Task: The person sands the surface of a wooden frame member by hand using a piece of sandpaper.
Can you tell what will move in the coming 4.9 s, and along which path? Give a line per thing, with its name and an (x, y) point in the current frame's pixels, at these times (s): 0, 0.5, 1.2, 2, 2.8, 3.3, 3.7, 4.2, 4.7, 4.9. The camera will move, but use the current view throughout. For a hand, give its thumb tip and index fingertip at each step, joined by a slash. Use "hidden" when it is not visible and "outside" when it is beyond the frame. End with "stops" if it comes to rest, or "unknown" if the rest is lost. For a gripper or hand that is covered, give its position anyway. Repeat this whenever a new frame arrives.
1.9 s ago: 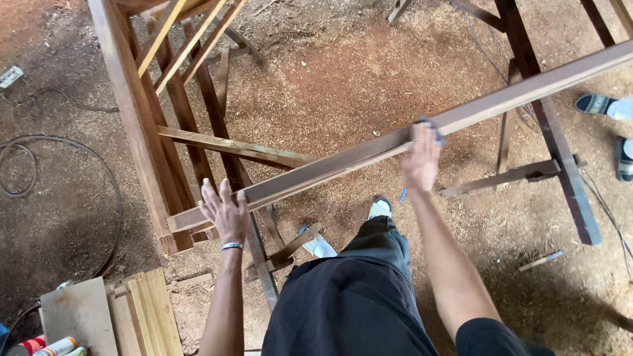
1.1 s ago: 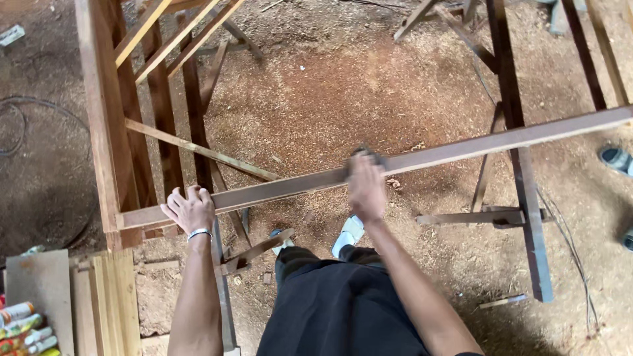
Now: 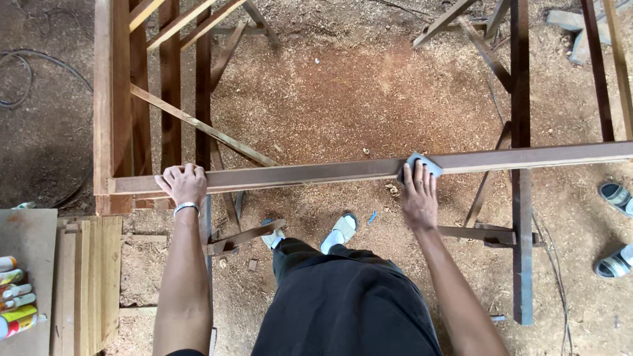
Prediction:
dark gray sandpaper: (420, 168) (329, 179) (316, 177) (315, 186) (311, 166) (317, 161) (241, 176) (343, 160) (446, 158) (369, 154)
left hand: (197, 170)/(196, 173) (196, 170)/(194, 174) (188, 166)/(188, 172) (199, 170)/(199, 164) (205, 175)/(209, 164) (208, 174)/(213, 164) (213, 172)/(210, 163) (285, 185)/(273, 162) (298, 185)/(282, 160) (293, 185)/(272, 158)
right hand: (405, 182)/(408, 160) (331, 185)/(308, 177) (315, 187)/(297, 180) (321, 202)/(302, 185) (301, 175)/(294, 154) (310, 168)/(312, 156) (235, 192)/(230, 173) (334, 164)/(333, 158) (432, 154)/(435, 148) (359, 154)/(354, 147)

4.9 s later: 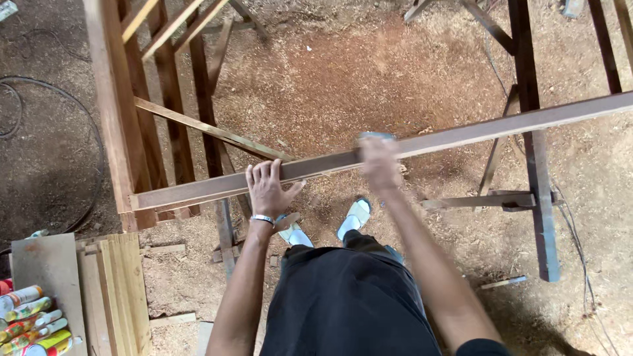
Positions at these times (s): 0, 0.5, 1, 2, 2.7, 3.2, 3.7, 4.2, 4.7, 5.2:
dark gray sandpaper: (377, 144) (444, 124) (349, 143) (320, 156) (297, 161) (340, 146) (323, 159) (329, 158) (314, 160) (301, 159)
left hand: (302, 185)/(276, 160) (281, 183)/(254, 169) (277, 183)/(253, 167) (272, 182)/(250, 165) (272, 180)/(250, 166) (277, 181)/(252, 169) (277, 183)/(253, 167) (276, 183)/(251, 168) (273, 182)/(249, 168) (270, 184)/(250, 168)
right hand: (366, 146)/(360, 139) (431, 133)/(432, 122) (343, 153)/(335, 144) (324, 174)/(311, 157) (291, 175)/(289, 161) (334, 156)/(332, 144) (322, 175)/(313, 156) (333, 173)/(315, 156) (309, 183)/(301, 160) (293, 182)/(282, 158)

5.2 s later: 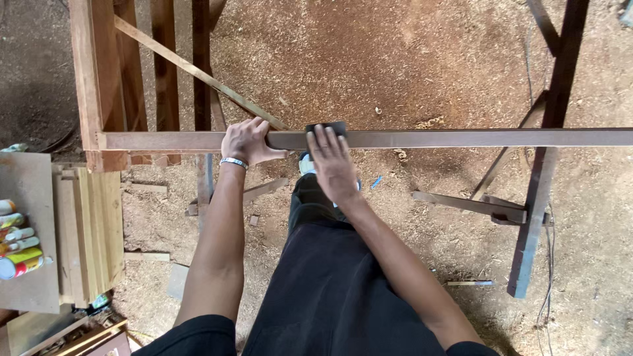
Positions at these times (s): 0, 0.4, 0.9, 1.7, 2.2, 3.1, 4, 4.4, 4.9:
dark gray sandpaper: (326, 135) (421, 136) (401, 134) (362, 135) (361, 139) (302, 142) (411, 139) (326, 135) (293, 143)
right hand: (312, 158)/(308, 131) (397, 152)/(406, 127) (388, 154)/(385, 128) (343, 154)/(343, 126) (352, 158)/(346, 130) (307, 154)/(294, 133) (402, 155)/(401, 122) (331, 157)/(315, 135) (299, 156)/(286, 140)

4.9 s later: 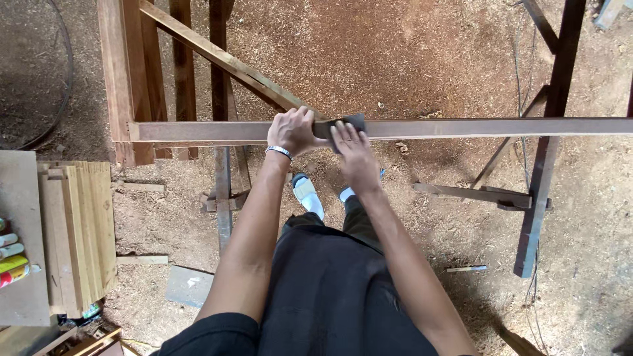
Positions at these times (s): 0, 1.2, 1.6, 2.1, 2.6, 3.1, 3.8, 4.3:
dark gray sandpaper: (346, 131) (377, 128) (350, 124) (350, 129) (373, 136) (431, 130) (391, 132) (436, 133)
left hand: (336, 147)/(315, 120) (338, 148)/(314, 123) (337, 148)/(318, 121) (340, 150)/(315, 124) (339, 153)/(314, 129) (339, 155)/(319, 130) (326, 110)/(310, 137) (327, 110)/(311, 135)
right hand: (350, 144)/(339, 128) (377, 143)/(365, 127) (348, 137)/(340, 117) (356, 140)/(347, 121) (375, 151)/(370, 148) (429, 143)/(420, 125) (396, 135)/(384, 128) (435, 148)/(427, 127)

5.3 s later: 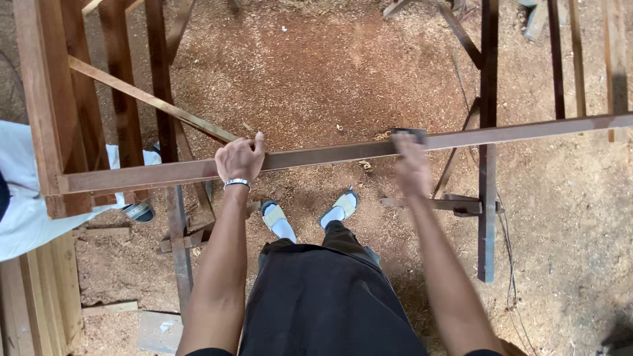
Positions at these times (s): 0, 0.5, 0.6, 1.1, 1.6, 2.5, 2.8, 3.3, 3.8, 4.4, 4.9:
dark gray sandpaper: (408, 138) (321, 154) (369, 141) (335, 154) (345, 137) (433, 121) (376, 131) (419, 123) (474, 123) (465, 125) (428, 121)
left hand: (261, 134)/(254, 154) (259, 136)/(251, 156) (259, 135)/(252, 155) (260, 135)/(253, 155) (265, 134)/(261, 147) (255, 128)/(254, 139) (254, 128)/(252, 138) (253, 127)/(251, 136) (255, 128)/(250, 145) (256, 129)/(252, 142) (251, 127)/(248, 140)
right hand: (409, 152)/(396, 134) (323, 167)/(307, 157) (363, 151)/(357, 161) (336, 155)/(328, 153) (343, 145)/(332, 138) (431, 143)/(422, 121) (378, 150)/(364, 134) (419, 144)/(405, 123) (467, 142)/(462, 114) (451, 137)/(446, 117) (424, 138)/(410, 120)

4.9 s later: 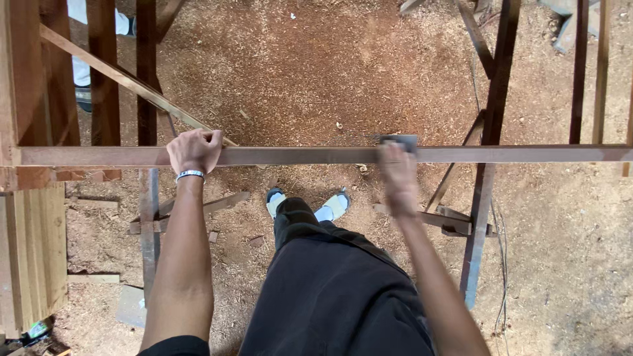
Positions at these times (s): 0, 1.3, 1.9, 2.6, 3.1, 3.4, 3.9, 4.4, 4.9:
dark gray sandpaper: (398, 146) (414, 151) (379, 153) (426, 161) (390, 159) (379, 154) (396, 157) (436, 163) (420, 162)
right hand: (392, 163)/(378, 142) (397, 161)/(399, 148) (378, 163)/(365, 144) (415, 167)/(407, 146) (389, 171)/(378, 155) (379, 168)/(366, 149) (395, 175)/(385, 151) (424, 175)/(415, 149) (414, 175)/(400, 151)

